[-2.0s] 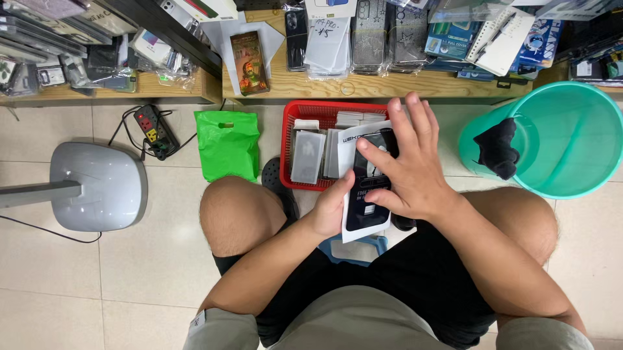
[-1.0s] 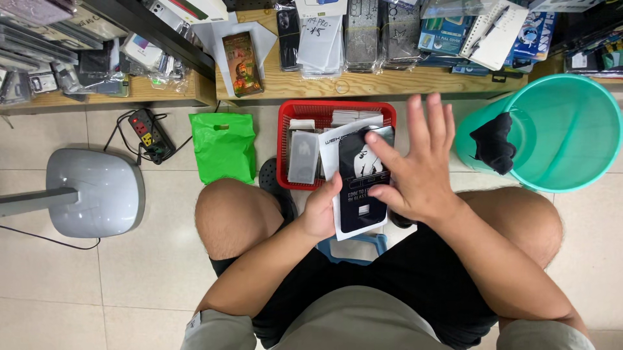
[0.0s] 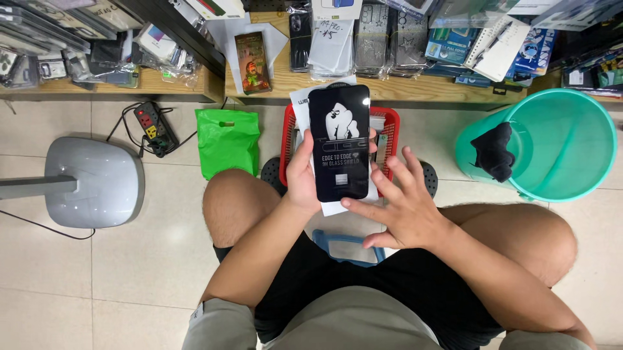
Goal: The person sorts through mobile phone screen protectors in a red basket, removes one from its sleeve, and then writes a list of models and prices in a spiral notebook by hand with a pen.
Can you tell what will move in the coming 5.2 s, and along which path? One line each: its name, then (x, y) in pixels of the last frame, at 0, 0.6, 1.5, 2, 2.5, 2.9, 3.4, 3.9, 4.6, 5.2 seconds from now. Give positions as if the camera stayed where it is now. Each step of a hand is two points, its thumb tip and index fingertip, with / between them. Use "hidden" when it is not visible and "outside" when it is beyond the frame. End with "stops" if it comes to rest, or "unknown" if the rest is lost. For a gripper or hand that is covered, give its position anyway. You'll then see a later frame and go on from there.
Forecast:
black glass screen protector: (341, 143) (368, 165) (365, 166) (354, 169) (329, 147) (323, 144) (320, 141) (323, 140) (318, 140) (357, 158)
white paper sleeve with logo: (306, 122) (342, 139) (341, 143) (333, 143) (295, 128) (287, 117) (282, 116) (285, 115) (281, 117) (344, 168)
left hand: (311, 128)/(358, 121) (341, 149)/(384, 148) (347, 147)/(390, 158) (328, 144)/(372, 144) (290, 122)/(353, 130) (292, 127)/(349, 121) (286, 117)/(346, 111) (293, 130)/(346, 121) (292, 128)/(332, 115) (333, 151)/(364, 130)
right hand: (361, 249)/(341, 207) (370, 203)/(363, 148) (390, 178)/(394, 113) (348, 213)/(331, 159) (331, 246)/(308, 207) (333, 246)/(310, 211) (365, 239)/(344, 200) (358, 250)/(335, 213) (364, 245)/(342, 204) (367, 236)/(345, 193)

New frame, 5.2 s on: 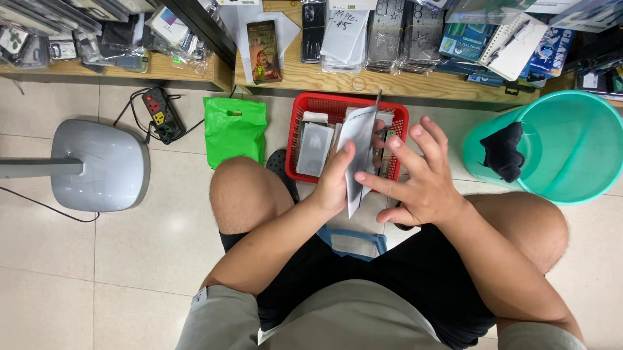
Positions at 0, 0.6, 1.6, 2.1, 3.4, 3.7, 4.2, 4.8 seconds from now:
black glass screen protector: (371, 148) (389, 156) (387, 153) (382, 149) (339, 112) (345, 122) (359, 147) (378, 144)
white paper sleeve with logo: (357, 157) (375, 163) (354, 157) (342, 142) (305, 102) (309, 105) (320, 131) (341, 139)
left hand: (348, 139)/(379, 120) (395, 195)/(381, 114) (369, 170)/(394, 154) (353, 148)/(405, 138) (311, 109)/(359, 104) (313, 112)/(366, 111) (324, 140)/(350, 132) (350, 142)/(370, 129)
right hand: (378, 226)/(357, 182) (413, 205)/(391, 144) (405, 161)/(406, 97) (427, 157)/(420, 96) (371, 223)/(356, 177) (375, 223)/(362, 175) (403, 195)/(397, 132) (432, 121)/(434, 84)

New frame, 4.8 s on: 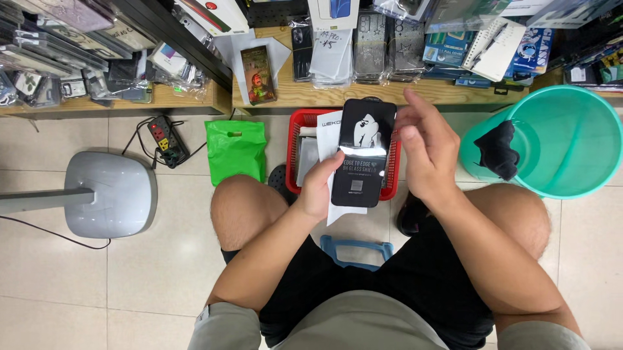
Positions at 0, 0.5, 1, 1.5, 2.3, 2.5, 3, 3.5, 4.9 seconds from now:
black glass screen protector: (363, 153) (379, 132) (433, 147) (427, 141) (425, 140) (417, 131) (420, 145) (410, 140) (406, 136)
white paper sleeve with logo: (329, 151) (367, 146) (350, 148) (355, 134) (345, 137) (342, 137) stops
left hand: (337, 152)/(356, 138) (367, 148)/(372, 119) (340, 130)/(376, 125) (345, 118)/(372, 111) (334, 126)/(357, 113) (332, 127)/(352, 113) (331, 128)/(351, 116) (331, 131)/(349, 120) (333, 131)/(342, 115)
right hand: (409, 126)/(408, 93) (379, 133)/(409, 86) (480, 103)/(432, 66) (474, 100)/(430, 65) (473, 103)/(422, 77) (460, 90)/(416, 72) (461, 96)/(413, 84) (458, 107)/(401, 74) (451, 95)/(397, 71)

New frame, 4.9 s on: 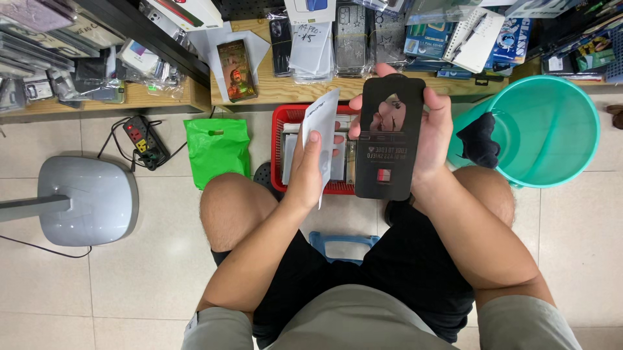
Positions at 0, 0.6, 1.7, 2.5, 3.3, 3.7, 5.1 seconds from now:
black glass screen protector: (388, 137) (388, 146) (389, 130) (430, 111) (414, 97) (406, 101) (390, 110)
white paper sleeve with logo: (322, 142) (324, 141) (332, 135) (340, 152) (341, 145) (337, 146) (343, 147)
left hand: (314, 133)/(323, 115) (315, 132)/(324, 109) (329, 133)/(330, 139) (334, 142)/(338, 136) (340, 144)/(342, 140) stops
right hand: (432, 95)/(377, 70) (437, 113)/(376, 76) (419, 92)/(402, 62) (477, 71)/(448, 48) (462, 65)/(455, 65) (457, 66)/(454, 65) (442, 70)/(447, 70)

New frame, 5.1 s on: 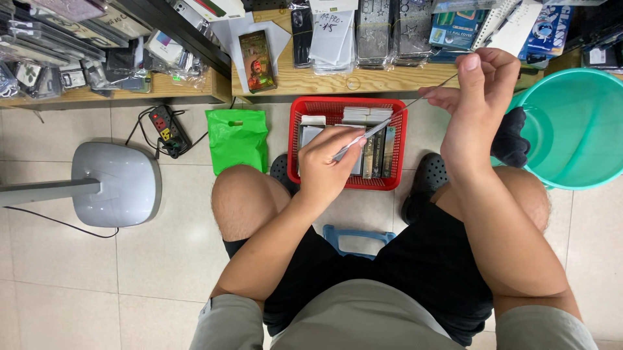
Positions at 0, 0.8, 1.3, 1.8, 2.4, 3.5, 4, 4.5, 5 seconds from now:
black glass screen protector: (413, 103) (393, 119) (376, 120) (368, 122) (371, 124) hidden hidden hidden hidden
white paper sleeve with logo: (361, 140) (365, 162) (363, 178) (353, 182) (356, 185) (337, 156) (308, 134) (306, 156) (310, 152)
left hand: (361, 139)/(363, 131) (366, 142)/(369, 142) (359, 139)/(362, 139) (360, 136)/(360, 132) (358, 133)/(360, 124) (356, 135)/(352, 135) (253, 106)/(257, 107) (257, 116)/(254, 113) (272, 118)/(264, 109)
right hand: (471, 60)/(476, 61) (455, 88)/(433, 56) (420, 90)/(397, 70) (406, 95)/(374, 97) (386, 118)/(372, 108) (379, 120)/(379, 89) (336, 134)/(337, 133) (325, 162)/(326, 158) (335, 167)/(352, 153)

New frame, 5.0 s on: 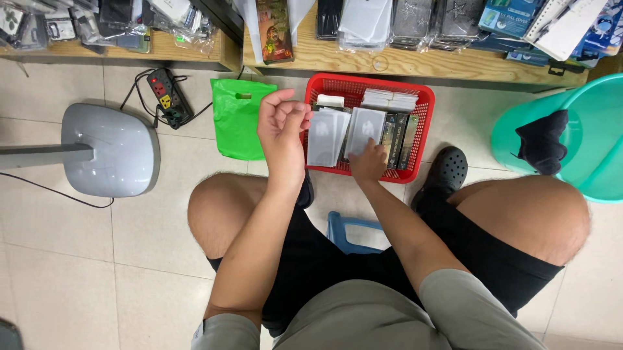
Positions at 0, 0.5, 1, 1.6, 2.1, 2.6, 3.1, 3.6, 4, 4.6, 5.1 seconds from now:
white paper sleeve: (365, 132) (368, 131) (372, 134) (406, 170) (411, 165) (419, 208) (476, 284) (460, 270) (451, 286) (466, 261) (446, 245)
black glass screen protector: hidden hidden hidden hidden (404, 76) (411, 104) (482, 170) (538, 153) (451, 185) (426, 198) (414, 189)
left hand: (301, 106)/(292, 94) (335, 102)/(327, 87) (354, 97)/(348, 83) (409, 148)/(442, 145) (418, 136)/(438, 142) (395, 153)/(431, 162) (442, 225)/(478, 225) (435, 201)/(479, 228) (420, 157)/(489, 186) (410, 141)/(471, 171) (400, 138)/(452, 153)
right hand: (349, 154)/(369, 141) (349, 154)/(378, 141) (375, 140)/(382, 143) (389, 184)/(389, 184) (391, 180)/(389, 173) (467, 175)/(429, 140) (555, 179)/(478, 110) outside/(611, 64) (523, 131)/(471, 99) (508, 140)/(445, 110) (449, 208)/(455, 130)

